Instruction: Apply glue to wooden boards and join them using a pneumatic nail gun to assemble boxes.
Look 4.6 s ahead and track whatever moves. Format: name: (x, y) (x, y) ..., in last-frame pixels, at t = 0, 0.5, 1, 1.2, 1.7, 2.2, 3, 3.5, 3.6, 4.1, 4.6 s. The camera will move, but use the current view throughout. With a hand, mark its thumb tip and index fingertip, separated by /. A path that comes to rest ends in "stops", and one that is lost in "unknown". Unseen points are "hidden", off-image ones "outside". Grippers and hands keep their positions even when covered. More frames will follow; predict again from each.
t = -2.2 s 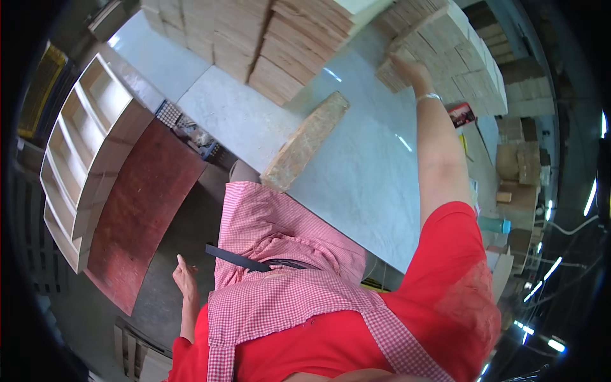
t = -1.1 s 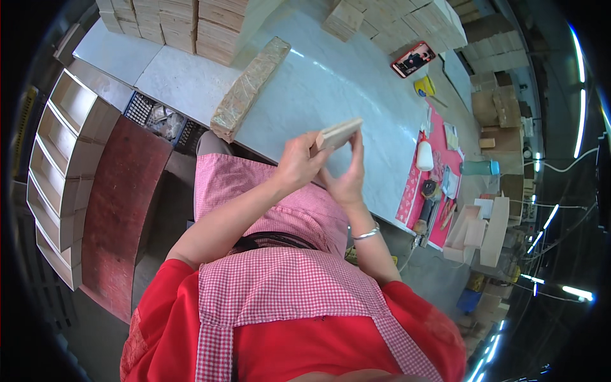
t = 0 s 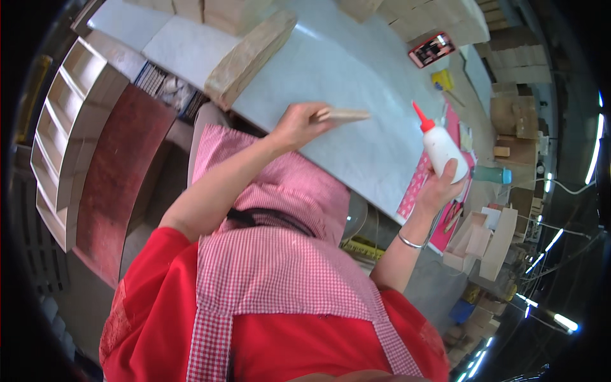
small square wooden board: (344, 117) (337, 115) (338, 115) (344, 116) (338, 116) (345, 117) (341, 121) (375, 114) (402, 107) (444, 95) (416, 101)
small square wooden board: (345, 112) (338, 109) (338, 110) (344, 110) (347, 111) (346, 111) (344, 116) (380, 105) (407, 97) (449, 91) (442, 87)
white glue bottle with red nozzle: (443, 151) (400, 143) (399, 142) (413, 143) (399, 148) (417, 151) (441, 145) (435, 149) stops
left hand: (329, 126)/(330, 114) (333, 125)/(337, 114) (336, 124)/(336, 115) (337, 124)/(335, 116) (335, 125)/(337, 113) (334, 125)/(336, 112) (331, 128)/(332, 115) (362, 128)/(355, 111) (361, 131)/(355, 107) (322, 147)/(325, 120) (312, 139)/(308, 135)
right hand: (453, 159)/(456, 153) (405, 150)/(430, 132) (403, 143)/(425, 128) (418, 143)/(436, 135) (407, 149)/(424, 138) (425, 150)/(438, 145) (429, 140)/(443, 146) (345, 118)/(389, 106) (379, 103)/(413, 102) (428, 87)/(449, 103) (396, 95)/(428, 100)

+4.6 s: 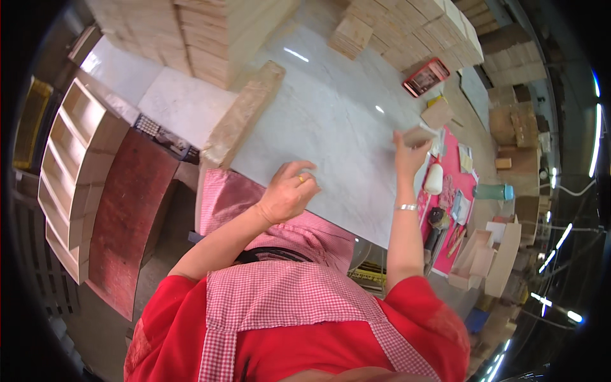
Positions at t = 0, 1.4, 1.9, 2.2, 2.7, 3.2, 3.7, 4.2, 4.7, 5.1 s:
small square wooden board: (416, 138) (379, 182) (387, 197) (381, 210) (372, 231) (358, 224) (372, 204) (356, 192) (347, 182) (343, 187)
long wooden board: hidden hidden (270, 98) (293, 132) (279, 144) (279, 144) (276, 135) (270, 160) (273, 156) (280, 158)
right hand: (396, 133)/(428, 134) (354, 184)/(398, 175) (361, 196)/(405, 189) (357, 210)/(398, 202) (351, 248)/(379, 201) (346, 242)/(364, 210) (367, 209)/(372, 207) (333, 200)/(355, 178) (321, 194)/(354, 169) (315, 192)/(351, 170)

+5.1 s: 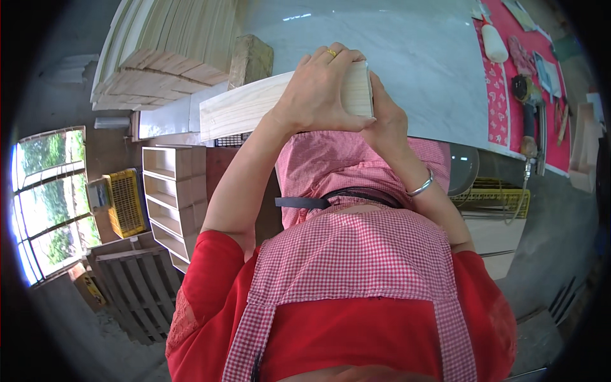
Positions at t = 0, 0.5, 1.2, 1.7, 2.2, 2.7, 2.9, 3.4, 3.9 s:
right hand: (357, 113)/(373, 71) (356, 114)/(371, 72) (356, 115)/(370, 73) (354, 120)/(372, 73) (361, 139)/(364, 83) (365, 127)/(370, 109) (363, 126)/(369, 111) (360, 127)/(371, 101) (378, 164)/(385, 122)

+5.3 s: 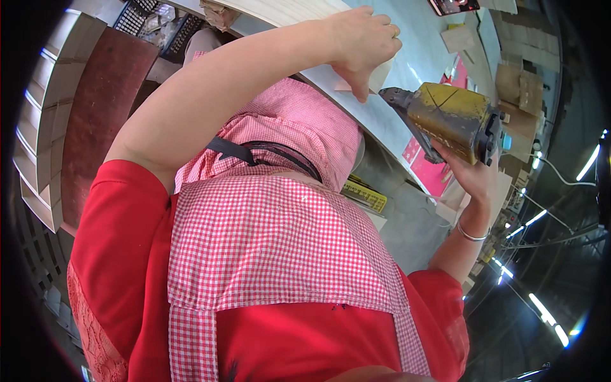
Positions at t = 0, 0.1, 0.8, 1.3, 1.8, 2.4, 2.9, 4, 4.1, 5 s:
small square wooden board: (376, 78) (377, 78) (379, 77) (378, 80) (379, 78) (464, 33) outside outside stops
small square wooden board: (457, 38) (457, 38) (457, 38) (457, 38) (457, 38) (457, 38) (457, 38) (444, 63) (440, 82) (374, 134)
long wooden board: (291, 10) (291, 10) (278, 8) (275, 8) (274, 5) outside (353, 50) (339, 50) stops
yellow and black pneumatic nail gun: (447, 119) (447, 119) (445, 114) (457, 80) (454, 77) (446, 139) (432, 146) stops
left hand: (358, 90)/(382, 48) (357, 90)/(383, 49) (361, 90)/(375, 43) (361, 94)/(370, 43) (360, 98)/(370, 46) (404, 9)/outside (347, 49)/(338, 50) (318, 128)/(313, 111) (329, 137)/(326, 117) (373, 116)/(380, 102)
right hand: (434, 146)/(446, 118) (436, 144)/(448, 116) (437, 140)/(448, 114) (444, 102)/(453, 90) (443, 100)/(451, 83) (430, 153)/(446, 146) (437, 129)/(448, 129) (440, 58)/(452, 67) (432, 76)/(439, 78) (360, 141)/(384, 132)

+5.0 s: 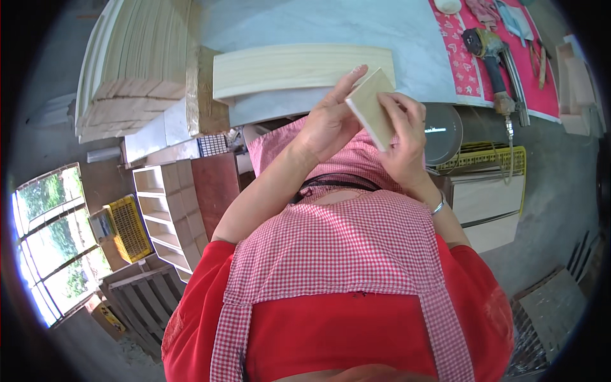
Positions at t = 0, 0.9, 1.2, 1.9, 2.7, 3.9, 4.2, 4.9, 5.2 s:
small square wooden board: (373, 107) (374, 70) (375, 64) (387, 60) (384, 61) stops
long wooden board: (304, 67) (277, 69) (270, 70) (273, 75) (271, 77) stops
left hand: (358, 93)/(368, 71) (365, 93)/(368, 30) (360, 89)/(363, 28) (374, 93)/(366, 31) (372, 93)/(363, 33) (364, 94)/(360, 34) stops
right hand: (378, 122)/(383, 95) (363, 91)/(375, 51) (356, 93)/(370, 50) unknown

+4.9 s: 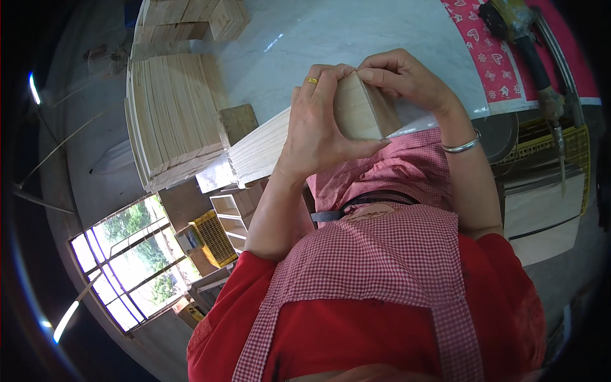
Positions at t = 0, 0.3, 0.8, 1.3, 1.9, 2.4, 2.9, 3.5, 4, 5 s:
small square wooden board: (382, 107) (382, 105) (379, 99) (380, 102) hidden hidden (399, 90) (397, 91) (404, 89) (402, 90)
long wooden board: (288, 134) (289, 134) (289, 134) (290, 135) (299, 131) (304, 121) (305, 112) stops
yellow and black pneumatic nail gun: (516, 31) (516, 31) (516, 31) (516, 31) (516, 31) (524, 20) (513, 47) (470, 83) (458, 80) (413, 3)
left hand: (375, 140)/(350, 71) (375, 137)/(350, 69) (376, 132)/(351, 68) (380, 135)/(352, 67) (386, 128)/(356, 62) (399, 114)/(365, 54) (404, 117)/(368, 57) (402, 116)/(365, 64) (409, 112)/(369, 57) (411, 118)/(364, 65)
right hand: (361, 75)/(358, 88) (388, 89)/(379, 76) (391, 139)/(384, 123) (379, 137)/(382, 89) (436, 170)/(437, 117) (533, 54)/(544, 30) (530, 96)/(537, 68) (486, 138)/(499, 85) (478, 139)/(481, 80) (442, 51)/(434, 4)

